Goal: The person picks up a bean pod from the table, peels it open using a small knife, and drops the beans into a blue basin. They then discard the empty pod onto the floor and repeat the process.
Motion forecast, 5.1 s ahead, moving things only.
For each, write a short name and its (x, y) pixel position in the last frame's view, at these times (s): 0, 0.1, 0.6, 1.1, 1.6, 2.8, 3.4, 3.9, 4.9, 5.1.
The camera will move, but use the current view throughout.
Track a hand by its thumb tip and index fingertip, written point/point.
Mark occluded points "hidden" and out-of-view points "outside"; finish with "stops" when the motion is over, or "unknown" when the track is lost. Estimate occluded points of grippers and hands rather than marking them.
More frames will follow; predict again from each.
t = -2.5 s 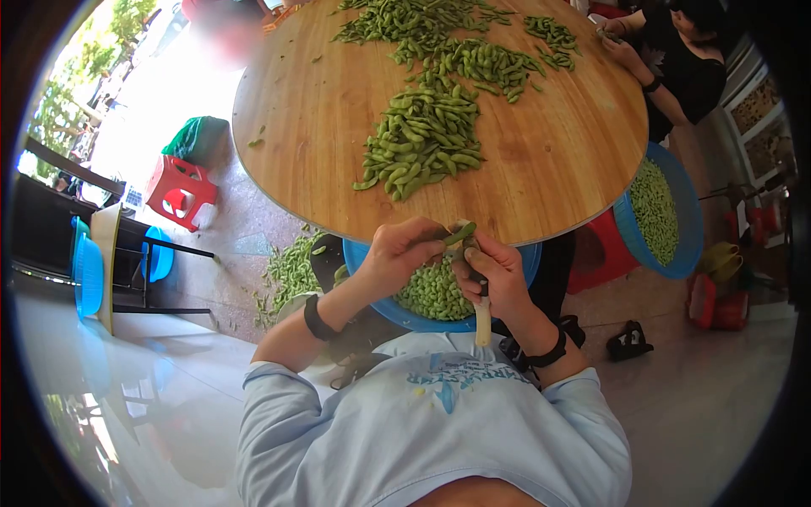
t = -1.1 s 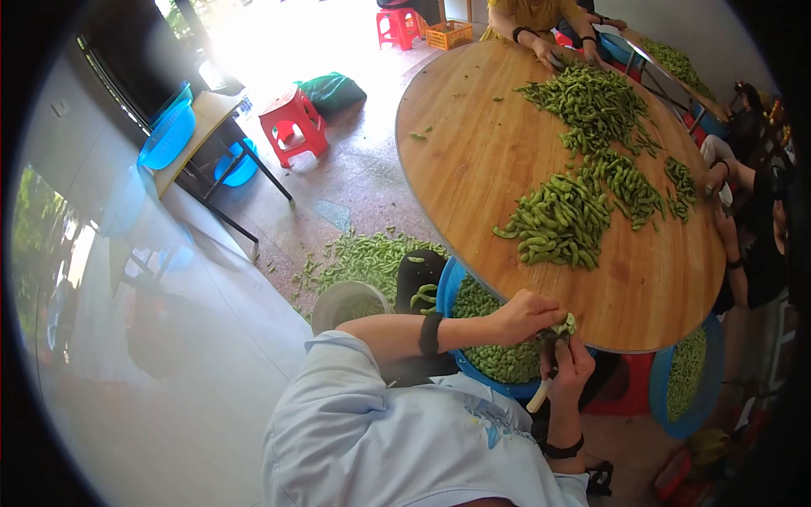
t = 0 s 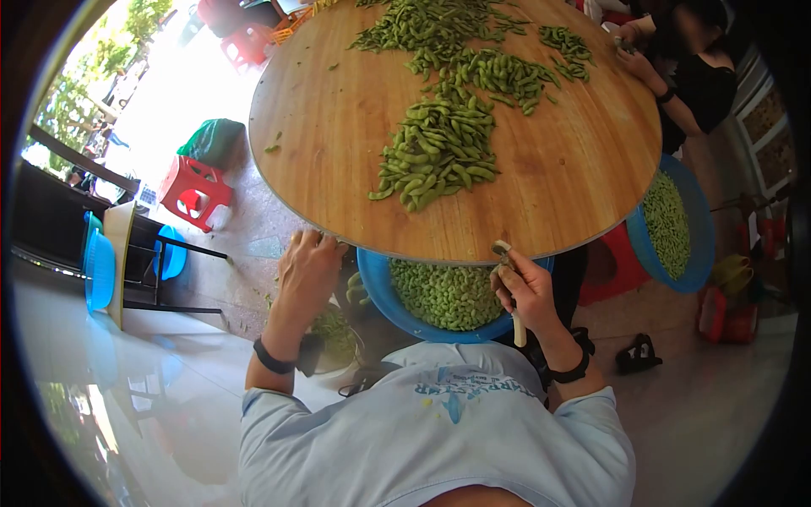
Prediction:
small knife with cream handle: (516, 312) (509, 308) (503, 305) (499, 310) (503, 310) (500, 278) (492, 286) (486, 293) (488, 313) (490, 314)
green bean pod: hidden hidden (390, 167) (477, 237) (478, 248) (482, 259) (477, 281) hidden hidden hidden
left hand: (344, 244)/(345, 238) (352, 224)/(356, 212) (392, 176)/(395, 168) (461, 245)/(468, 242) (461, 244)/(468, 244) (466, 280)/(470, 273) (456, 294)/(465, 284) (379, 286)/(384, 279) (441, 261)/(444, 238) (444, 266)/(451, 254)
right hand: (501, 272)/(493, 245) (494, 269)/(486, 242) (495, 260)/(486, 233) (489, 259)/(470, 236) (492, 263)/(475, 245) (480, 270)/(489, 236) (486, 291)/(490, 277) (473, 293)/(475, 278) (478, 259)/(458, 246) (479, 261)/(460, 248)

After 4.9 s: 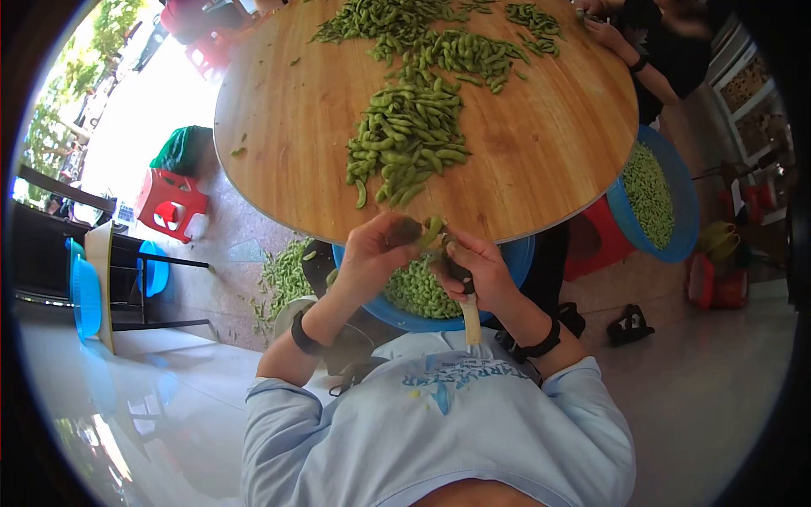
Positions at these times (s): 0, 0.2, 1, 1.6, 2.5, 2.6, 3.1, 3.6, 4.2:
small knife with cream handle: (469, 300) (471, 301) (468, 304) (475, 309) (470, 262) (468, 264) (458, 281) (451, 286) (458, 289)
green bean pod: (431, 231) (434, 234) (435, 244) (438, 248) (452, 248) (449, 254) (435, 280) (440, 284) hidden
left hand: (416, 251)/(416, 227) (419, 256)/(425, 242) (418, 258)/(428, 243) (432, 263)/(432, 246) (440, 264)/(443, 257) (442, 269)/(443, 263) (433, 288)/(431, 288) (435, 288)/(439, 283) (345, 268)/(343, 260)
right hand: (453, 245)/(431, 234) (454, 248)/(434, 235) (449, 258)/(431, 240) (459, 249)/(444, 250) (452, 260)/(455, 229) (453, 264)/(454, 236) (456, 285)/(451, 267) (454, 292)/(450, 277) (448, 298)/(446, 281)

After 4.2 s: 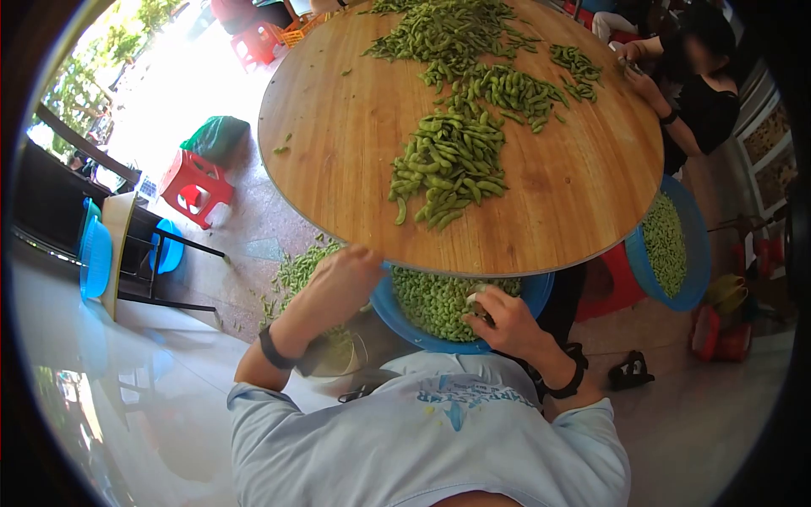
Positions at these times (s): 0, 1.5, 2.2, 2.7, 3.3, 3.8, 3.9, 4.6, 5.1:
small knife with cream handle: (483, 313) (495, 320) (494, 321) (504, 327) (506, 329) (507, 334) (507, 329) (497, 297) (498, 291)
green bean pod: hidden (456, 228) (476, 252) (482, 272) (481, 261) (487, 263) (489, 261) (480, 290) (473, 296)
left hand: (380, 279)/(379, 271) (446, 239)/(442, 224) (461, 267)/(462, 250) (460, 269)/(463, 262) (471, 279)/(473, 263) (473, 256)/(477, 266) (471, 252)/(475, 266) (463, 309)/(469, 301) (459, 303)/(462, 299)
right hand: (472, 320)/(473, 303) (487, 267)/(467, 254) (487, 270)/(469, 256) (494, 283)/(474, 275) (497, 275)/(480, 268) (506, 277)/(488, 268) (509, 273)/(491, 263) (486, 298)/(488, 276) (487, 296)/(486, 281)

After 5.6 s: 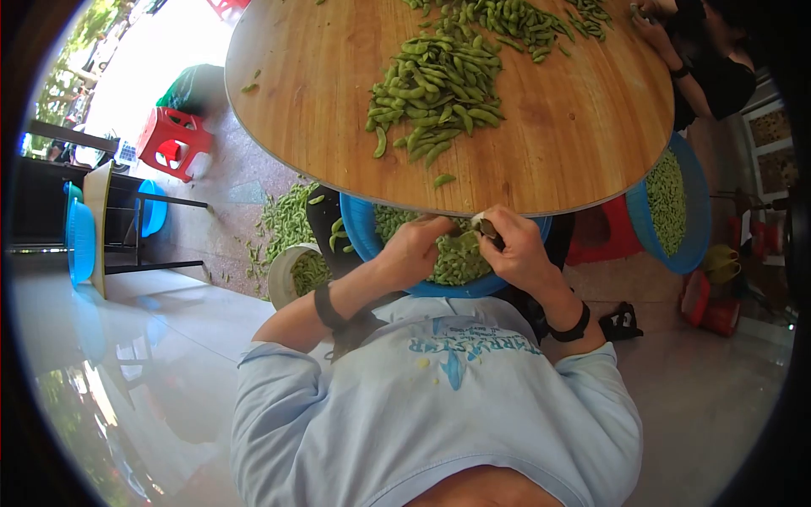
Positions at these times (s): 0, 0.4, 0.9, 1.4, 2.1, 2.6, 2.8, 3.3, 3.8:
small knife with cream handle: (490, 234) (474, 239) (488, 242) (498, 278) (502, 277) (497, 245) (488, 257) (506, 270) (500, 271)
short green bean pod: (444, 180) (444, 180) (445, 179) (465, 208) (473, 227) (457, 225) hidden hidden hidden
green bean pod: hidden hidden hidden (441, 150) (441, 150) (441, 150) (441, 150) (443, 144) (477, 202)
left hand: (432, 246)/(453, 232) (435, 239)/(437, 221) (428, 196)/(432, 181) (456, 218)/(454, 213) (462, 220)/(469, 221) (452, 235)/(453, 234) (356, 211)/(368, 194) (429, 163)/(433, 151) (456, 208)/(463, 201)
right hand: (483, 240)/(483, 225) (471, 245)/(473, 229) (470, 249)/(470, 235) (487, 229)/(471, 197) (483, 241)/(467, 210) (480, 246)/(484, 222) (473, 254)/(472, 236) (493, 236)/(482, 209) (495, 218)/(472, 192)

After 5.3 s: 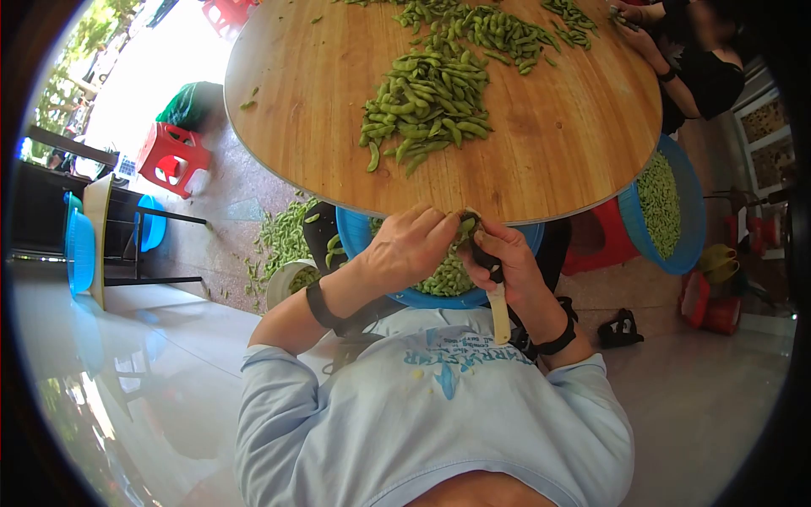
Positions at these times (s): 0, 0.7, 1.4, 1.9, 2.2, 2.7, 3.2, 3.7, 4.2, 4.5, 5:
small knife with cream handle: (497, 295) (490, 246) (470, 254) (482, 254) (490, 281) (489, 287) (487, 288) (494, 290) (488, 283) (485, 244) (460, 263)
green bean pod: (466, 228) (469, 231) (422, 271) hidden hidden hidden hidden hidden hidden hidden hidden
green bean pod: hidden hidden (414, 163) (418, 156) (419, 164) (463, 212) (462, 223) (462, 220) (466, 216) (465, 225) (379, 260)
left hand: (450, 239)/(454, 227) (452, 244)/(464, 229) (404, 281)/(415, 268) (413, 174)/(411, 157) (410, 181)/(414, 168) (450, 226)/(454, 218) (444, 226)/(446, 220) (452, 237)/(455, 226) (451, 229)/(454, 229) (450, 238)/(447, 231) (355, 275)/(357, 268)
right hand: (482, 232)/(465, 224) (468, 241)/(480, 211) (466, 257)/(464, 239) (463, 261)/(462, 233) (480, 230)/(463, 208) (479, 236)/(457, 209) (476, 235)/(455, 216) (484, 226)/(466, 221) (472, 234)/(458, 217) (466, 237)/(476, 202) (457, 267)/(456, 251)

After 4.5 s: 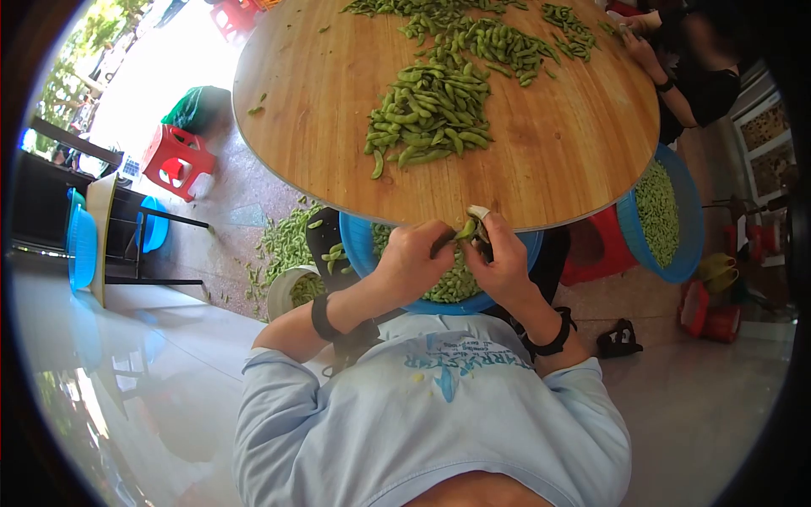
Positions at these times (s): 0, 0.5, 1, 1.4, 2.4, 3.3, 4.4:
small knife with cream handle: (484, 250) (460, 268) (469, 265) (464, 261) (473, 291) (479, 289) (473, 250)
green bean pod: (465, 231) (382, 263) hidden hidden hidden hidden hidden
curved green bean pod: (379, 165) (379, 165) (375, 164) (360, 148) (362, 140) stops
left hand: (450, 243)/(447, 236) (358, 277)/(360, 271) (373, 175)/(369, 166) (360, 160)/(359, 152) (426, 230)/(425, 216) (431, 235)/(431, 223) (437, 245)/(442, 234)
right hand: (467, 242)/(476, 209) (458, 271)/(457, 256) (459, 269)/(463, 254) (453, 266)/(452, 243) (459, 231)/(436, 214) (458, 245)/(438, 235) (451, 241)/(465, 215)

